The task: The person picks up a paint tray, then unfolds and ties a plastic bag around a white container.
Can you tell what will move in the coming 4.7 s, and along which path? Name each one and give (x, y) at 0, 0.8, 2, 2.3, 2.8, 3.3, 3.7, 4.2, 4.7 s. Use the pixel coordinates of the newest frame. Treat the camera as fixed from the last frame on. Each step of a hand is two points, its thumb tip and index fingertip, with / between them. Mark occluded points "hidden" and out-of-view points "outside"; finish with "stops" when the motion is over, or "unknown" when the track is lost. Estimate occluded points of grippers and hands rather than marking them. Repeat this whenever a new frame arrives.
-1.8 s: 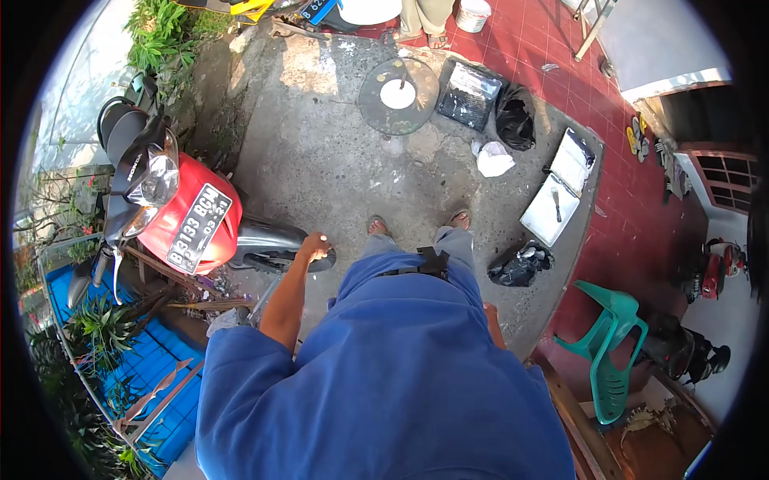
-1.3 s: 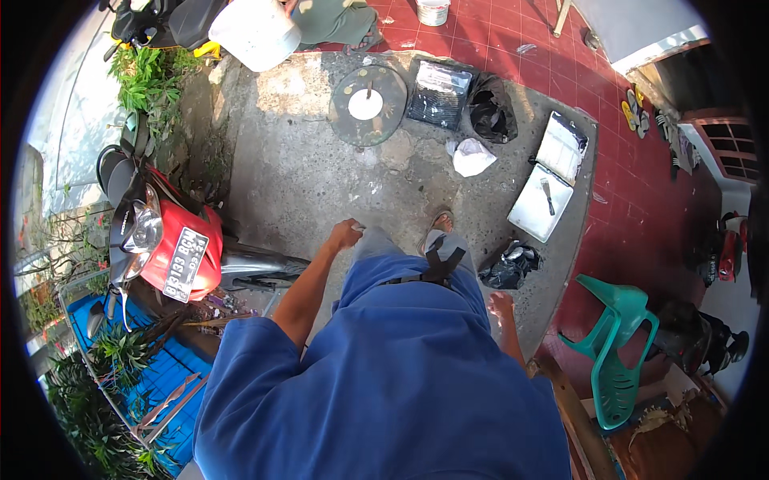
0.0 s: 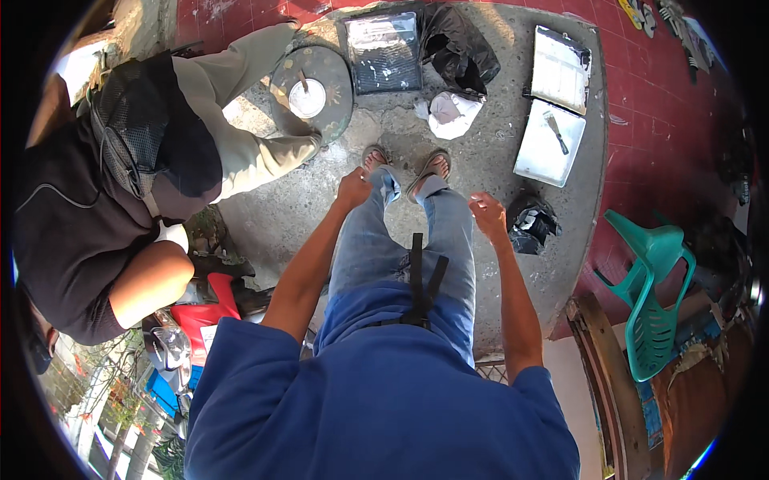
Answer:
white bucket lid with stirring stick: (308, 97) (308, 97) (308, 97) (302, 98) (310, 55) (349, 4) outside (491, 18) (511, 46)
left hand: (369, 183)/(365, 176) (376, 168)/(371, 161) (308, 111)/(308, 113) (309, 112)/(311, 112) (309, 73)/(309, 72) (342, 18)/(341, 16) (361, 9)/(359, 8) (474, 17)/(475, 11) (504, 43)/(498, 38)
right hand: (469, 202)/(472, 195) (483, 211)/(487, 205) (428, 112)/(427, 107) (433, 116)/(433, 109) (431, 113)/(432, 105) (439, 108)/(441, 101) (433, 104)/(433, 97) (432, 113)/(434, 107) (450, 119)/(449, 112)

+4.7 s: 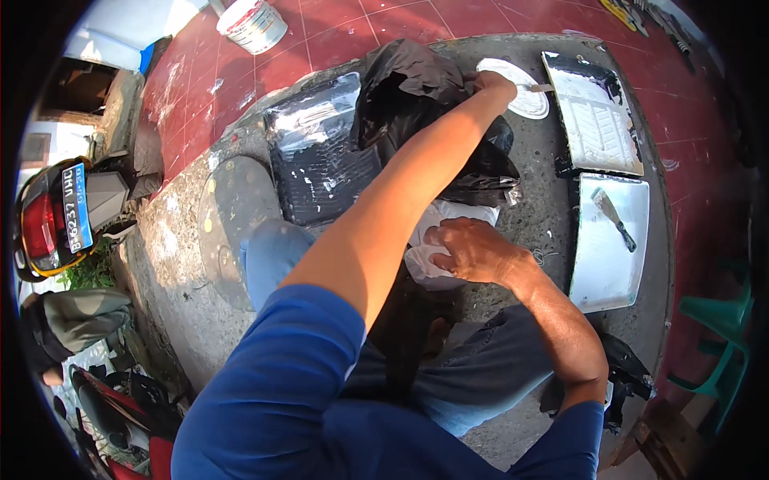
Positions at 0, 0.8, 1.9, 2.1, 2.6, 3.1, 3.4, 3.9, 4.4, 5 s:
white bucket lid with stirring stick: (514, 89) (502, 102) stops
black ribbed paint tray: (322, 150) (322, 150) (322, 150) (322, 150) (276, 136) (264, 112) (255, 124) (286, 159) (310, 142) (314, 137)
left hand: (502, 87)/(490, 84) (409, 261)/(407, 234) (337, 246)/(325, 260) (327, 214)/(337, 229) (231, 170)/(237, 165) (231, 170)/(226, 149) (213, 128)/(211, 107) (228, 99)/(226, 90) (274, 80)/(279, 69) (289, 85)/(285, 73)
right hand: (438, 258)/(435, 242) (485, 216)/(470, 210) (479, 242)/(488, 237) (490, 253)/(492, 247) (487, 238)/(490, 227) (483, 226)/(489, 214) (484, 224)/(489, 213) (496, 215)/(499, 206) (509, 231)/(516, 225) (501, 258)/(496, 240)

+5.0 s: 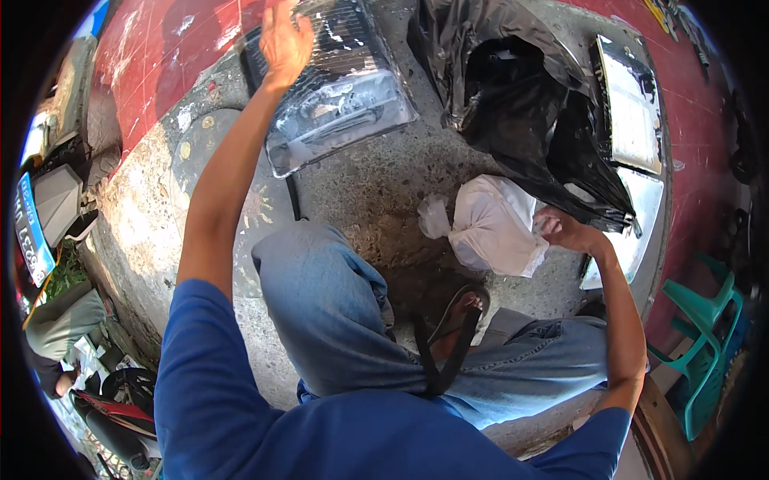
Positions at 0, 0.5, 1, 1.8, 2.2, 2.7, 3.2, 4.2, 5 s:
white plastic bag of putty: (496, 226) (490, 222) (497, 235) (499, 240) (491, 233) (489, 230) (485, 240) (386, 220) (394, 174)
left hand: (300, 14)/outside (431, 208)/(424, 197) (500, 253)/(493, 231) (509, 219)/(497, 216) (510, 221)/(496, 217) (512, 237)/(495, 224) (496, 227)/(477, 222) (367, 261)/(363, 207) (381, 217)/(371, 188)
right hand: (544, 240)/(537, 218) (534, 238)/(515, 208) (517, 230)/(521, 215) (528, 220)/(524, 219) (512, 230)/(511, 216) (475, 236)/(521, 207) (511, 222)/(514, 221) (413, 255)/(428, 180) (414, 208)/(426, 165)

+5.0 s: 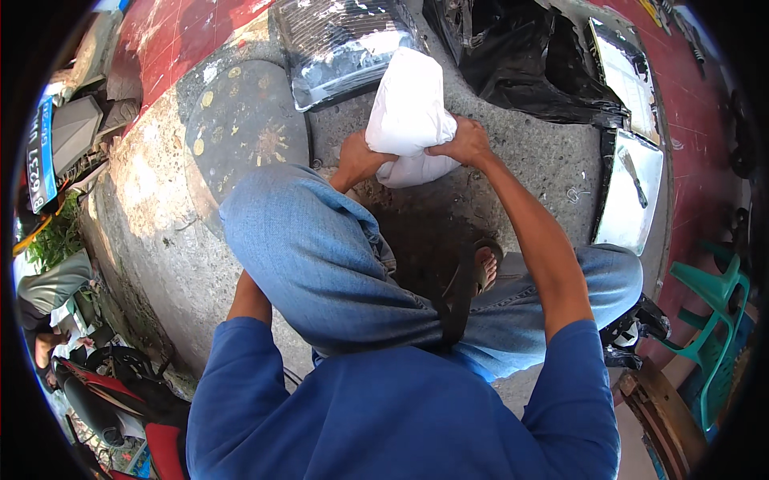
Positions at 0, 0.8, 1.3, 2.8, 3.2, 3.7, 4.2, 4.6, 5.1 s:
white plastic bag of putty: (412, 122) (406, 119) (407, 129) (402, 120) (399, 126) (401, 131) (399, 127) (397, 125) (393, 112)
left hand: (397, 161)/(389, 136) (394, 151)/(393, 125) (399, 155)/(397, 135) (405, 132)/(401, 112) (396, 133)/(396, 112) (396, 137)/(399, 110) (396, 118)/(398, 103) (391, 103)/(396, 101) (392, 87)/(401, 87)
right hand: (430, 154)/(441, 119) (418, 143)/(431, 109) (424, 147)/(442, 128) (416, 126)/(421, 108) (407, 128)/(410, 102) (408, 134)/(409, 113) (402, 122)/(404, 108) (394, 111)/(400, 100) (396, 99)/(405, 94)

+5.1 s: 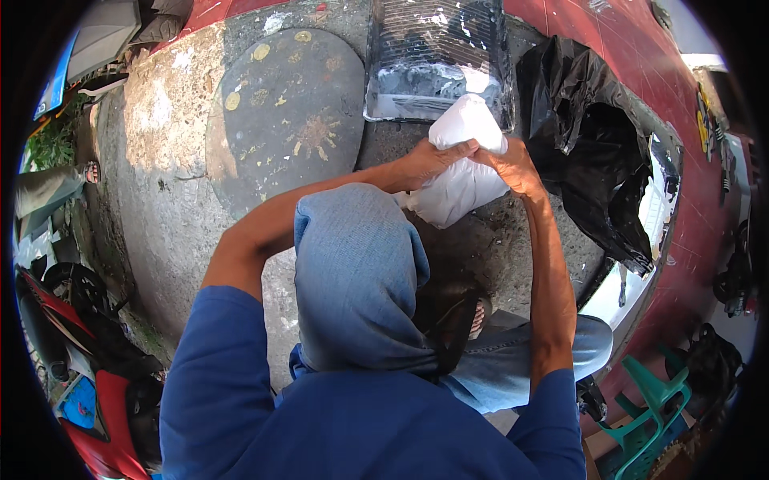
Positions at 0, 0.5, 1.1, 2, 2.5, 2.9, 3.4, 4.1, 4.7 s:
white plastic bag of putty: (461, 162) (461, 158) (487, 164) (496, 173) (494, 171) (490, 169) (487, 170) (474, 162) (496, 165)
left hand: (474, 142)/(476, 139) (476, 135)/(449, 157) (485, 138)/(467, 161) (489, 139)/(471, 175) (491, 137)/(472, 173) (485, 135)/(469, 171) (480, 140)/(466, 172) (471, 132)/(458, 166) (500, 125)/(488, 159)
right hand: (471, 153)/(477, 147) (470, 143)/(470, 145) (486, 147)/(494, 154) (490, 153)/(502, 161) (488, 152)/(500, 159) (484, 150)/(493, 155) (482, 156)/(489, 158) (472, 155)/(482, 161) (497, 143)/(507, 155)

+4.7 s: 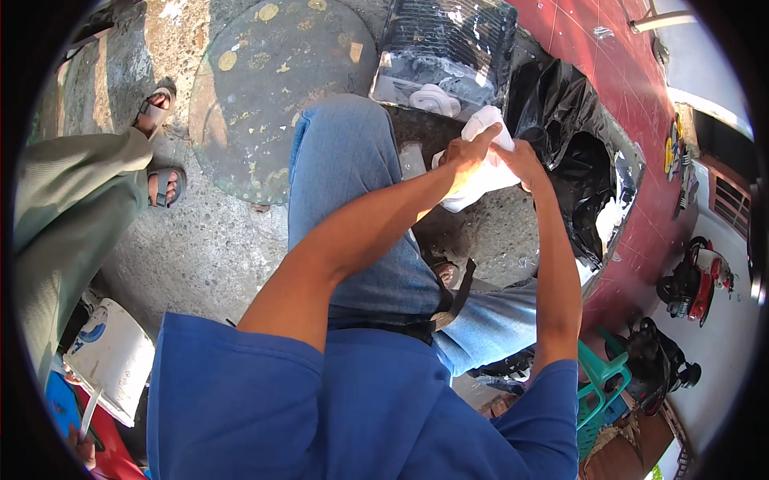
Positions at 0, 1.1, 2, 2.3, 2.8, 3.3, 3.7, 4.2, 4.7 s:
left hand: (495, 129)/(474, 153) (486, 134)/(472, 150) (485, 134)/(467, 144) (481, 129)/(464, 134) (476, 124)/(461, 133) (477, 131)/(462, 137) (479, 132)/(466, 134) (487, 134)/(477, 128) (491, 142)/(484, 137)
right hand: (488, 143)/(492, 153) (489, 146)/(491, 152) (490, 149)/(493, 150) (486, 143)/(489, 145) (488, 128)/(486, 141) (483, 128)/(484, 138) (486, 131)/(486, 136) (492, 126)/(488, 127) (499, 136)/(495, 135)

